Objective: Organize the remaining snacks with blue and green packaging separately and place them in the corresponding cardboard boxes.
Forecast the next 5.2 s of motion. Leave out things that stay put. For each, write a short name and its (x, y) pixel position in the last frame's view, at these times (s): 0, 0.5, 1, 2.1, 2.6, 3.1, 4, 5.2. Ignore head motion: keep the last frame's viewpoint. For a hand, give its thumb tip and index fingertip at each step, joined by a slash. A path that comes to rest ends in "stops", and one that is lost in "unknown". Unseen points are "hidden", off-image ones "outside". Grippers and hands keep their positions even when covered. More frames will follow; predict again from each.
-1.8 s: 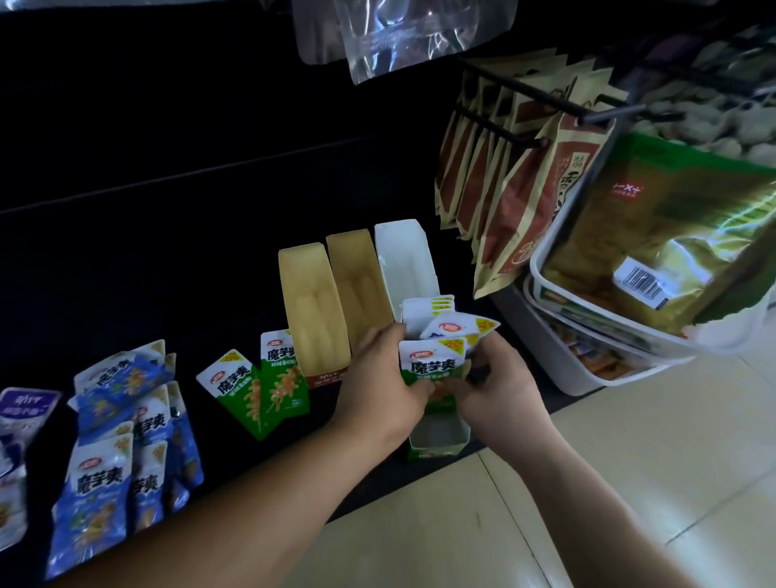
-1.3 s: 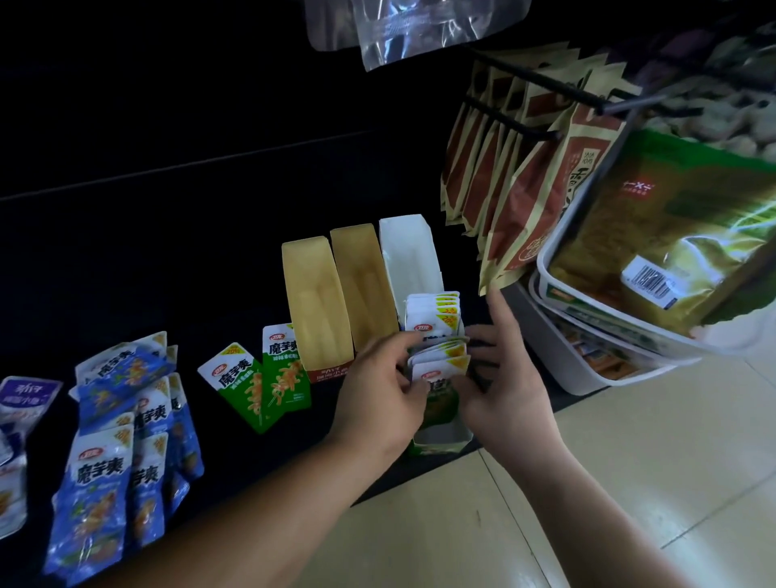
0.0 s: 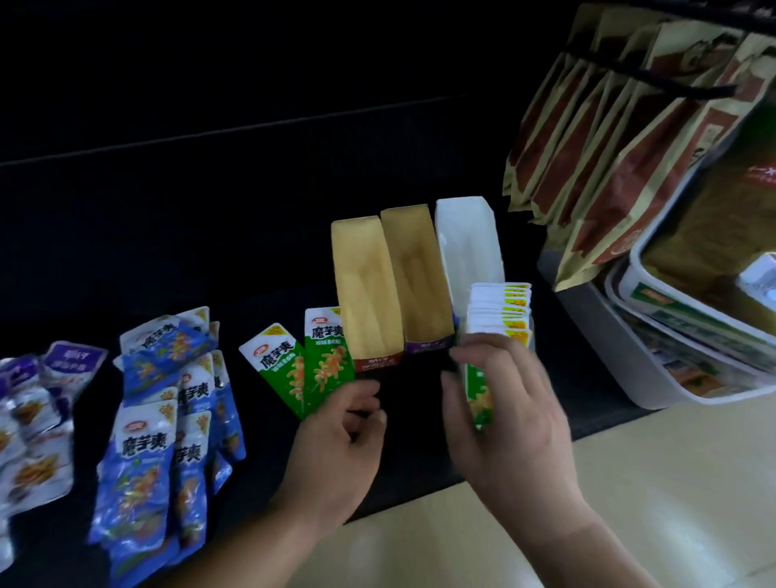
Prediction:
pair of green snack packets: (303, 361) (293, 348) (264, 384) (505, 388) (547, 389) (477, 271) stops
green cardboard box: (491, 376) (491, 376) (491, 376) (491, 376) (532, 401) (546, 386) (488, 312) (481, 264)
blue cardboard box with white inside: (468, 249) (468, 249) (468, 249) (468, 249) (468, 249) (468, 249) (423, 264) (438, 279)
orange-red cardboard box with brown inside: (367, 291) (367, 291) (367, 291) (367, 291) (367, 291) (367, 291) (367, 291) (317, 297)
purple-fronted cardboard box with brown inside: (417, 278) (417, 278) (417, 278) (417, 278) (417, 278) (417, 278) (417, 278) (372, 286)
left hand: (385, 410)/(387, 383) (283, 371)/(273, 359) (256, 394)/(254, 374) (475, 390)/(465, 342) (510, 397)/(512, 356) (468, 353)/(474, 328) (444, 372)/(444, 319) (386, 398)/(387, 347)
right hand: (453, 379)/(460, 357) (295, 413)/(319, 360) (325, 419)/(307, 388) (518, 405)/(534, 375) (499, 468)/(532, 400) (513, 434)/(522, 392) (503, 363)/(494, 309) (429, 355)/(431, 350)

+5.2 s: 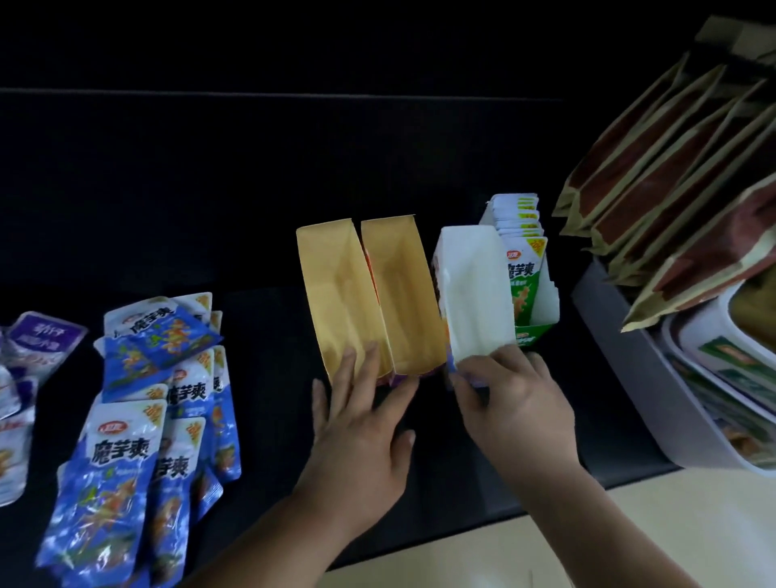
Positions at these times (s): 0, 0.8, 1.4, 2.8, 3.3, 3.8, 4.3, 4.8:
blue cardboard box with white inside: (475, 297) (526, 428) (381, 475) (348, 457) stops
orange-red cardboard box with brown inside: (342, 301) (370, 301) (357, 287) stops
purple-fronted cardboard box with brown inside: (404, 296) (434, 302) (420, 270) stops
bunch of blue snack packets: (109, 487) (109, 487) (109, 487) (234, 420) (231, 452) (226, 469) (181, 440) (320, 382)
left hand: (411, 426)/(418, 368) (388, 408)/(382, 348) (277, 531)/(285, 454) (205, 461)/(180, 397) (178, 482)/(169, 430) (160, 478)/(152, 463) (53, 456)/(29, 437) (219, 352)/(213, 322)
right hand: (461, 382)/(464, 377) (472, 474)/(481, 466) (315, 573)/(348, 526) (237, 452)/(225, 409) (218, 456)/(212, 404) (228, 458)/(232, 402) (217, 433)/(213, 402) (376, 282)/(334, 267)

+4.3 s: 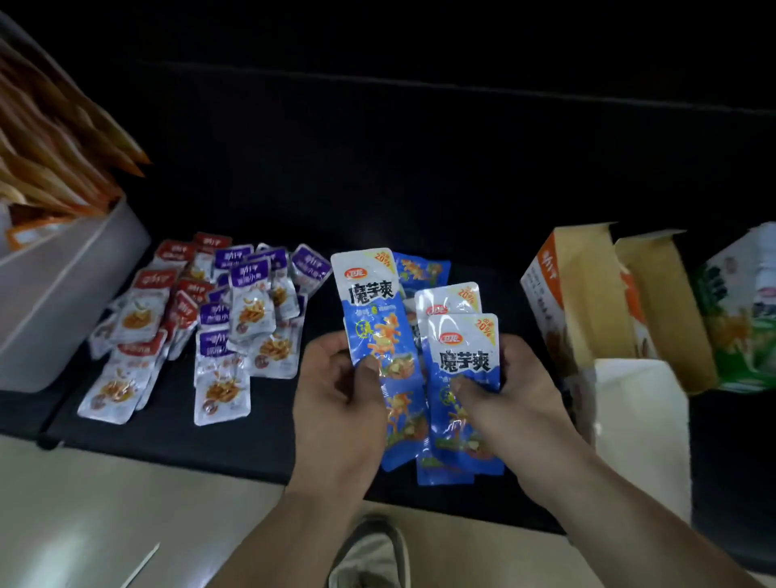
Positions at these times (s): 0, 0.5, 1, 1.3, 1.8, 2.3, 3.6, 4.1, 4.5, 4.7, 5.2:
blue cardboard box with white inside: (633, 430) (633, 430) (633, 430) (633, 430) (633, 430) (633, 430) (633, 430) (688, 520) (636, 491) (639, 485) (641, 479)
bunch of blue snack packets: (424, 376) outside outside outside outside outside outside outside (675, 425) (698, 422) (737, 418)
left hand: (368, 359)/(363, 341) (752, 334)/outside unknown
right hand: (467, 380)/(469, 355) outside outside unknown

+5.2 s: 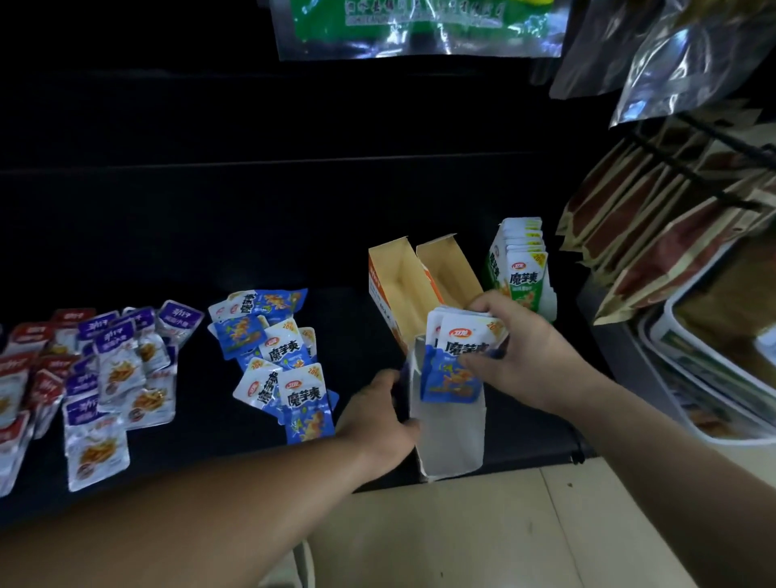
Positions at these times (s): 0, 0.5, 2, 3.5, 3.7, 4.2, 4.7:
blue cardboard box with white inside: (446, 418) (430, 429) (446, 395) stops
bunch of blue snack packets: (458, 355) (434, 377) (436, 366) stops
bunch of blue snack packets: (291, 382) (291, 382) (293, 394) (284, 362) (289, 369) (290, 363) (287, 355)
left hand: (421, 416)/(406, 369) (403, 413)/(414, 375) (251, 420)/(240, 420) (256, 368)/(234, 342) (269, 397)/(265, 367) (289, 375)/(269, 359) (292, 366)/(287, 340)
right hand: (462, 357)/(470, 328) (450, 379)/(450, 340) (292, 400)/(317, 384) (290, 372)/(311, 350) (292, 374)/(321, 331) (302, 369)/(307, 331) (304, 352)/(301, 311)

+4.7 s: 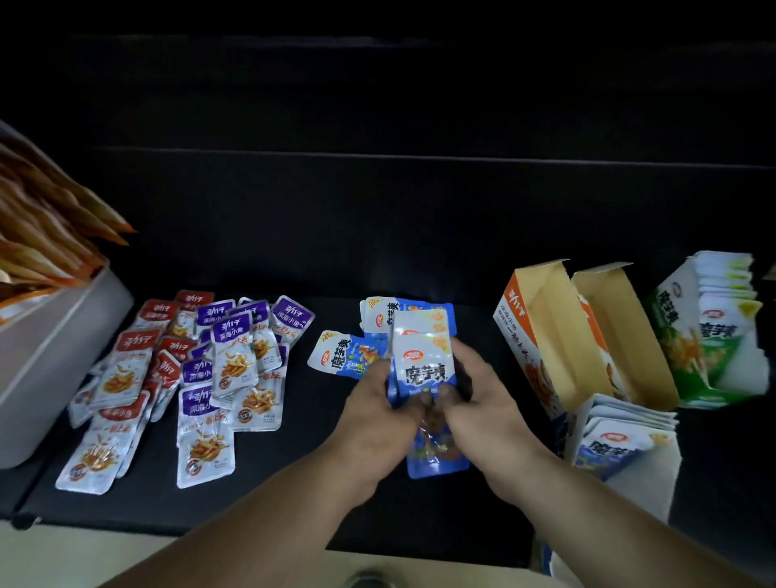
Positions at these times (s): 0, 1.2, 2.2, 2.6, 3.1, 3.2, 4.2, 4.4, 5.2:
bunch of blue snack packets: (427, 388) (672, 477) (640, 509) (617, 512) stops
bunch of blue snack packets: (378, 333) (378, 333) (378, 333) (378, 333) (382, 341) (381, 340) (403, 400) (403, 401) (419, 388)
left hand: (424, 398)/(420, 367) (642, 503)/(649, 445) (595, 483)/(607, 470) (476, 441)/(483, 423) (402, 398)/(395, 344) (412, 394)/(402, 346) (365, 413)/(329, 364) (367, 413)/(361, 397) (380, 390)/(378, 387)
right hand: (439, 384)/(440, 335) (694, 500)/(718, 416) (644, 487)/(667, 402) (524, 444)/(516, 392) (416, 349)/(416, 314) (409, 345)/(414, 319) (453, 453)/(408, 376) (427, 444)/(416, 375) (453, 368)/(456, 367)

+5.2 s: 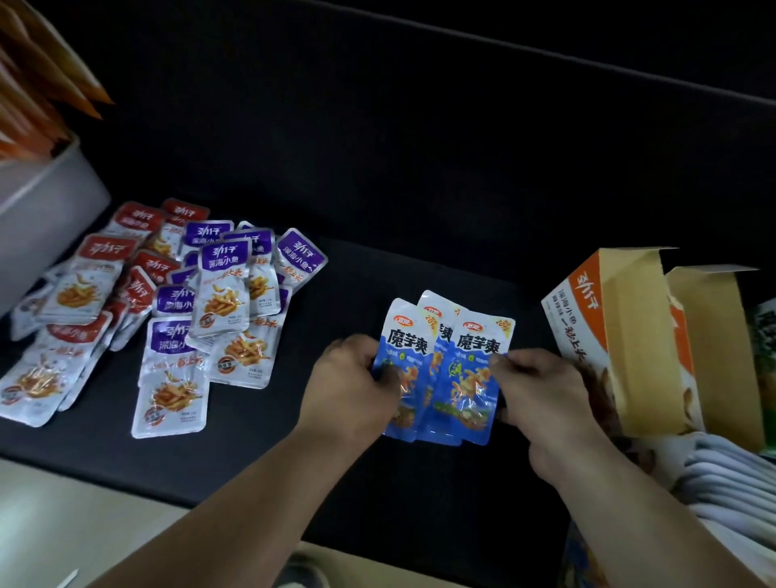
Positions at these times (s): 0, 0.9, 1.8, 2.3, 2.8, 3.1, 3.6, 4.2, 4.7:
blue cardboard box with white inside: (685, 503) (685, 503) (685, 503) (685, 503) (685, 503) (685, 503) (621, 574) (623, 561) outside
bunch of blue snack packets: (441, 370) (446, 375) (446, 374) outside outside outside outside outside outside
left hand: (396, 366)/(393, 361) (417, 375)/(432, 356) (421, 383)/(440, 361) (752, 569)/(769, 347) outside outside outside outside/(653, 492) outside
right hand: (489, 355)/(494, 356) (465, 375)/(465, 366) (460, 374)/(491, 312) outside outside outside outside outside outside

